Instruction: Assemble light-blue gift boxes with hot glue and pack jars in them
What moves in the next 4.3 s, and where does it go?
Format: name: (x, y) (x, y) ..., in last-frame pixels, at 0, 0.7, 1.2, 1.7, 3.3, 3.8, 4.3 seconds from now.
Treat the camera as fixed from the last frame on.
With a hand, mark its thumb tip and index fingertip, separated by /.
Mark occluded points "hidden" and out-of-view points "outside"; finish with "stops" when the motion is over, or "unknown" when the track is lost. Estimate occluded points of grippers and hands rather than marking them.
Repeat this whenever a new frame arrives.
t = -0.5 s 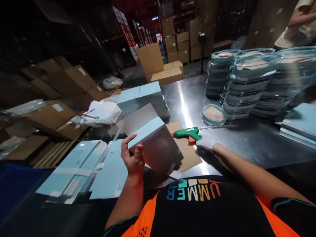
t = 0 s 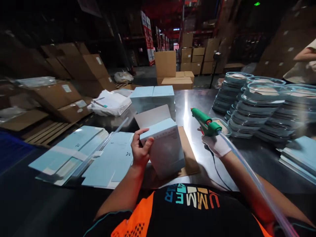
light-blue gift box: (163, 145) (169, 147) (171, 146) (175, 147) (173, 136) (178, 145) (175, 143)
green hot glue gun: (206, 122) (185, 142) (204, 124) (202, 143) stops
clear lidded glass container: (222, 126) (222, 126) (222, 126) (222, 126) (220, 121) hidden hidden
left hand: (152, 136)/(148, 131) (167, 139)/(160, 133) (163, 137)/(158, 132) (169, 139)/(164, 133) (164, 150)/(154, 135) (173, 164)/(164, 147) (166, 146)/(162, 140)
right hand: (201, 137)/(200, 131) (181, 150)/(182, 148) (196, 136)/(196, 139) (198, 131)/(192, 129) (228, 121)/(227, 123) (211, 141)/(212, 126) unknown

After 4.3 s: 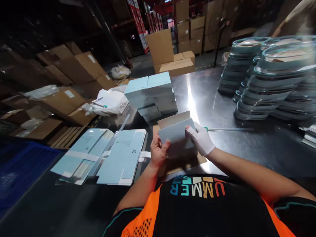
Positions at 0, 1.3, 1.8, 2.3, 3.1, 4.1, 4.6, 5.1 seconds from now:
light-blue gift box: (178, 137) (177, 141) (177, 140) (175, 139) (178, 146) (136, 85) (134, 82) (134, 82)
light-blue gift box: (122, 157) (122, 157) (122, 157) (122, 157) (122, 157) (122, 157) (140, 146) (156, 137)
green hot glue gun: (205, 130) hidden (207, 121) (199, 131) stops
left hand: (168, 141)/(164, 135) (172, 139)/(165, 133) (171, 140)/(164, 134) (166, 139)/(161, 132) (169, 145)/(170, 142) (119, 75)/(120, 81) unknown

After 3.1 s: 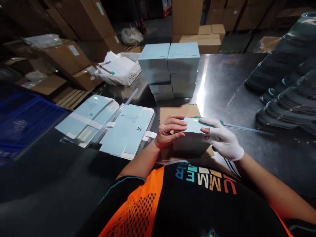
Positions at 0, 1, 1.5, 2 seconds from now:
light-blue gift box: (192, 137) (156, 51) (156, 45) (156, 45)
light-blue gift box: (127, 130) (127, 130) (148, 125) (165, 120)
left hand: (184, 134)/(186, 131) (138, 31)/(137, 40) unknown
right hand: (204, 136)/(200, 133) (198, 143)/(196, 135) (198, 147)/(193, 141) (206, 130)/(196, 116)

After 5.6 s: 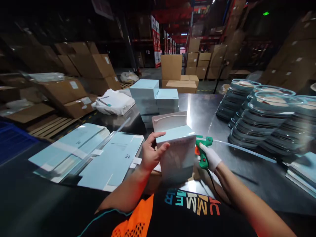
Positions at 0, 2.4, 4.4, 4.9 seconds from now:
light-blue gift box: (176, 151) (188, 164) (179, 153) (177, 152)
green hot glue gun: (203, 145) hidden (202, 149) (209, 138)
clear lidded glass container: (273, 104) (201, 144) hidden hidden
left hand: (170, 142)/(165, 134) (176, 166)/(171, 153) (171, 148)/(167, 142) (169, 147)/(165, 141)
right hand: (198, 143)/(199, 150) (217, 137)/(211, 131) (196, 154)/(196, 152) (197, 148)/(196, 151)

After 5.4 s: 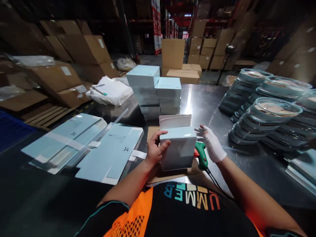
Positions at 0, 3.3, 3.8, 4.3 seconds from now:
light-blue gift box: (177, 145) (176, 87) stops
light-blue gift box: (111, 153) hidden (169, 146) (183, 148)

